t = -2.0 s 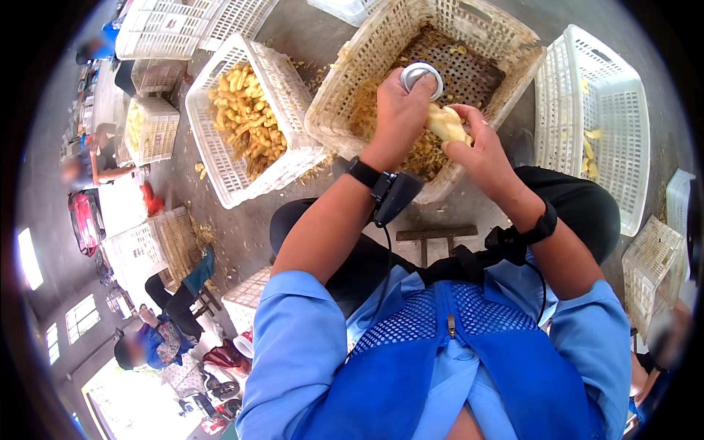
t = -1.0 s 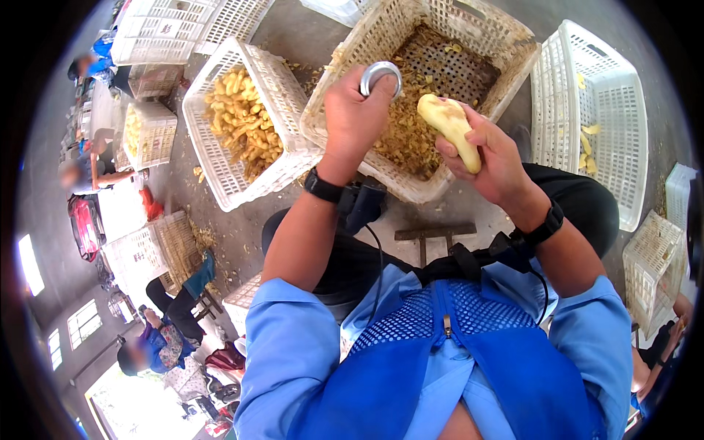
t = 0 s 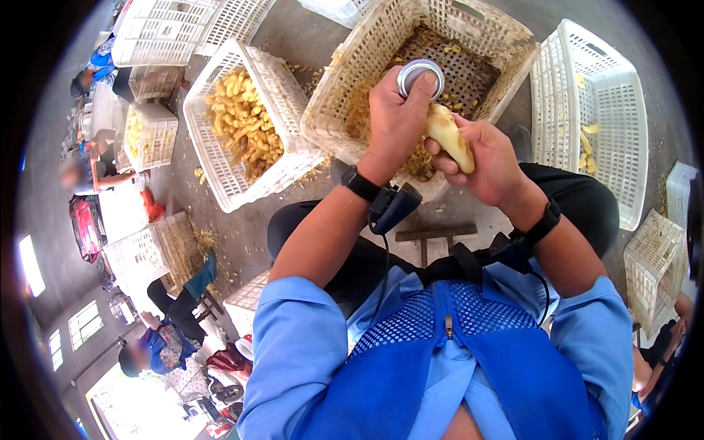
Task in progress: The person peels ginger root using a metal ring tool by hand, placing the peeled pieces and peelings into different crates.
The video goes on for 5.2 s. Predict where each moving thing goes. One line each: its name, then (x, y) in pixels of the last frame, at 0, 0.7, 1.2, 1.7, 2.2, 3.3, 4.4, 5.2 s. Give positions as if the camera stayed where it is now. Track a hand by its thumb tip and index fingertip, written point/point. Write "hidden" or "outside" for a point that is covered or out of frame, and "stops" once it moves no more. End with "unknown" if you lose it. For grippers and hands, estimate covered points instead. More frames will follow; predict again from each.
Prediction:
round metal ring peeler: (420, 80) (405, 86) (401, 81) (429, 92) (443, 107) (437, 105) (437, 96) (433, 100)
left hand: (432, 75)/(429, 82) (418, 90)/(410, 93) (416, 84)/(409, 87) (438, 92)/(431, 98) (453, 112)/(451, 104) (446, 107)/(442, 103) (449, 98)/(438, 101) (444, 100)/(440, 99)
right hand: (462, 129)/(434, 121) (466, 128)/(446, 122) (463, 117)/(442, 119) (459, 127)/(439, 116) (453, 124)/(439, 115) (459, 127)/(453, 130) (463, 126)/(454, 130) (456, 125)/(446, 120)

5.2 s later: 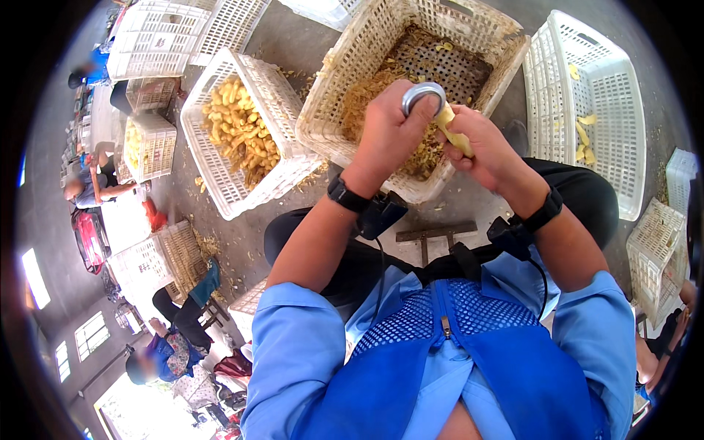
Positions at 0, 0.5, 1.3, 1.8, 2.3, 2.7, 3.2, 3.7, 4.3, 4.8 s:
round metal ring peeler: (424, 99) (413, 94) (420, 93) (420, 94) (409, 92) (409, 92) (416, 97) (417, 95) (407, 95) (401, 110)
pale yellow ginger piece: (452, 129) (443, 115) (446, 114) (446, 114) (445, 110) (445, 116) (448, 111) (445, 114) (433, 121) (432, 134)
left hand: (433, 99)/(431, 98) (425, 97)/(422, 93) (429, 93)/(423, 92) (431, 96)/(422, 100) (423, 89)/(418, 96) (421, 91)/(419, 89) (427, 94)/(425, 98) (423, 95)/(421, 94) (416, 96)/(416, 91) (413, 113)/(416, 106)
right hand: (448, 123)/(438, 119) (438, 131)/(434, 105) (445, 132)/(451, 94) (445, 130)/(450, 93) (439, 130)/(438, 109) (441, 133)/(433, 119) (443, 128)/(446, 100) (437, 132)/(448, 104) (432, 144)/(431, 129) (430, 154)/(421, 139)

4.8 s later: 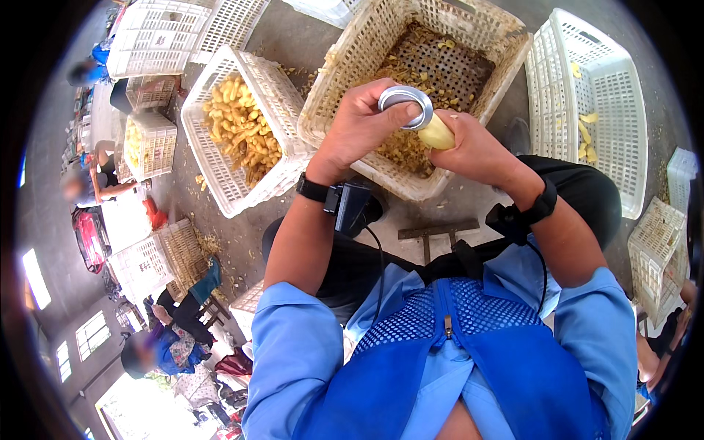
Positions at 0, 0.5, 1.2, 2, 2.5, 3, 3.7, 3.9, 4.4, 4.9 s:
round metal ring peeler: (405, 107) (403, 110) (419, 105) (419, 103) (367, 81) (405, 108) (386, 94) (409, 104) (382, 90) (406, 92)
pale yellow ginger piece: (436, 131) (437, 130) (442, 128) (443, 126) (443, 113) (442, 123) (440, 116) (445, 118) (438, 114) (438, 121)
left hand: (417, 110)/(419, 103) (417, 114)/(422, 103) (432, 109)/(424, 100) (427, 110)/(412, 106) (375, 83)/(371, 84) (415, 114)/(414, 101) (396, 90)/(405, 86) (414, 105)/(419, 94) (392, 88)/(392, 86) (411, 92)/(410, 93)
right hand: (433, 151)/(424, 136) (434, 153)/(422, 138) (434, 150)/(428, 141) (433, 152)/(427, 144) (433, 140)/(432, 130) (433, 146)/(428, 128) (431, 152)/(434, 148) (433, 150)/(439, 147) (433, 146)/(434, 138) (437, 154)/(432, 145)

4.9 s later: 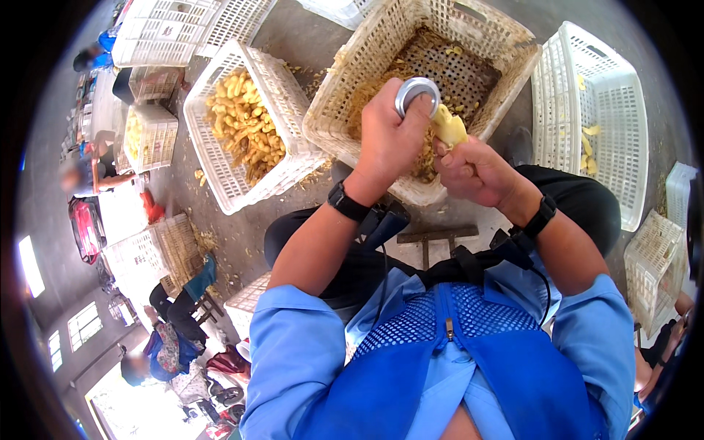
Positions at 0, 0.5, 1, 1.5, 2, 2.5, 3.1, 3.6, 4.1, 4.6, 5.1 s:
round metal ring peeler: (418, 97) (425, 107) (423, 103) (373, 87) (415, 114) (409, 103) (389, 96) (413, 104) (389, 96) (418, 108) (411, 102)
left hand: (423, 97)/(421, 98) (437, 107)/(435, 102) (428, 111)/(425, 105) (386, 83)/(390, 81) (423, 112)/(419, 111) (416, 103)/(411, 105) (403, 93)/(404, 96) (417, 102)/(416, 99) (400, 94)/(399, 96) (429, 106)/(428, 103) (423, 101)/(416, 109)
right hand: (446, 160)/(441, 150) (448, 160)/(442, 149) (440, 170)/(442, 164) (439, 177)/(442, 167) (438, 163)/(437, 160) (441, 158)/(437, 152) (439, 162)/(435, 153) (439, 163)/(443, 162) (442, 159)/(443, 151) (445, 136)/(454, 119) (441, 135)/(433, 123)

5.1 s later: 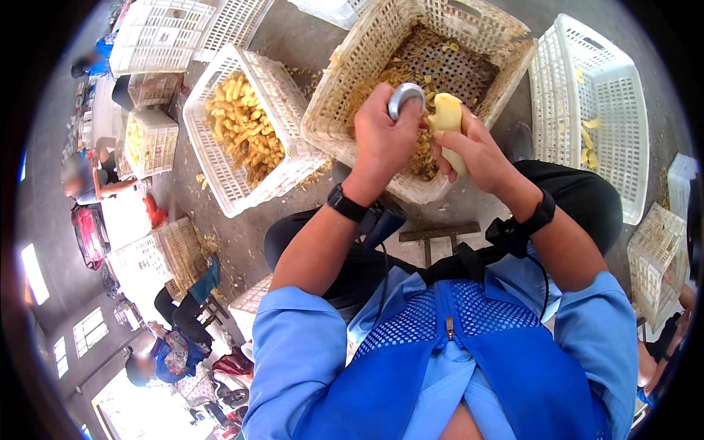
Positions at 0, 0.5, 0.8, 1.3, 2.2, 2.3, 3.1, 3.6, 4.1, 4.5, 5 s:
round metal ring peeler: (407, 101) (387, 88) (389, 92) (411, 90) (409, 83) (397, 84) (396, 82) (367, 78) (381, 84) (375, 84) (387, 90)
pale yellow ginger piece: (449, 126) (435, 126) (435, 129) (444, 119) (444, 124) (435, 122) (429, 110) (428, 112) (422, 112) (418, 109) (421, 115)
left hand: (418, 100)/(412, 108) (400, 88)/(396, 84) (404, 89)/(396, 97) (419, 84)/(422, 85) (415, 77)/(428, 79) (408, 77)/(422, 79) (400, 80)/(397, 83) (374, 75)/(369, 80) (390, 83)/(385, 94) (385, 78)/(386, 79) (391, 90)/(384, 95)
right hand: (437, 133)/(429, 122) (425, 140)/(428, 140) (427, 146)/(433, 134) (441, 139)/(449, 119) (421, 139)/(414, 132) (416, 142)/(411, 134) (420, 134)/(422, 129) (435, 126)/(438, 112) (438, 120)/(439, 104) (422, 125)/(427, 99) (410, 129)/(416, 117)

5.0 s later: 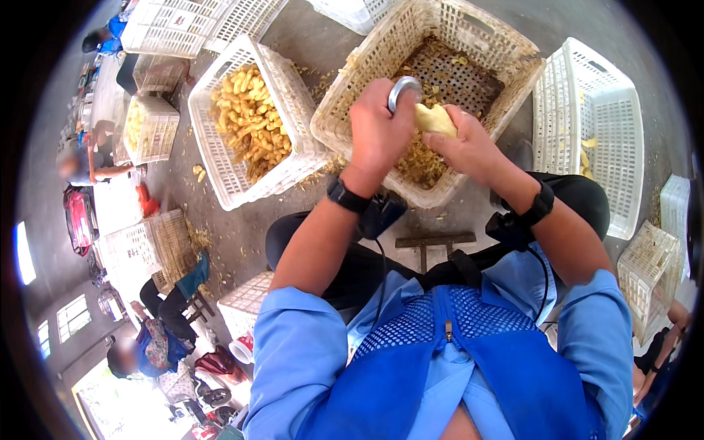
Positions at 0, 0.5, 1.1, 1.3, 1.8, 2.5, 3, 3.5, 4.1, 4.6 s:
round metal ring peeler: (405, 93) (406, 91) (419, 97) (386, 84) (416, 93) (413, 91) (397, 91) (399, 101) (376, 101) (364, 97)
pale yellow ginger piece: (436, 121) (443, 124) (448, 127) (445, 125) (446, 122) (448, 119) (441, 115) (433, 119) (424, 117) (405, 121)
left hand: (409, 94)/(401, 98) (415, 87)/(416, 87) (424, 94)/(421, 90) (395, 84)/(394, 80) (424, 94)/(425, 94) (422, 89)/(423, 89) (406, 87)/(409, 85) (409, 94)/(416, 95) (384, 92)/(393, 90) (370, 92)/(380, 90)
right hand: (425, 133)/(430, 123) (448, 123)/(428, 114) (454, 117)/(436, 114) (456, 123)/(435, 113) (451, 126)/(434, 104) (456, 123)/(433, 109) (436, 130)/(433, 113) (428, 131)/(438, 114) (411, 125)/(427, 115) (406, 98)/(402, 109)

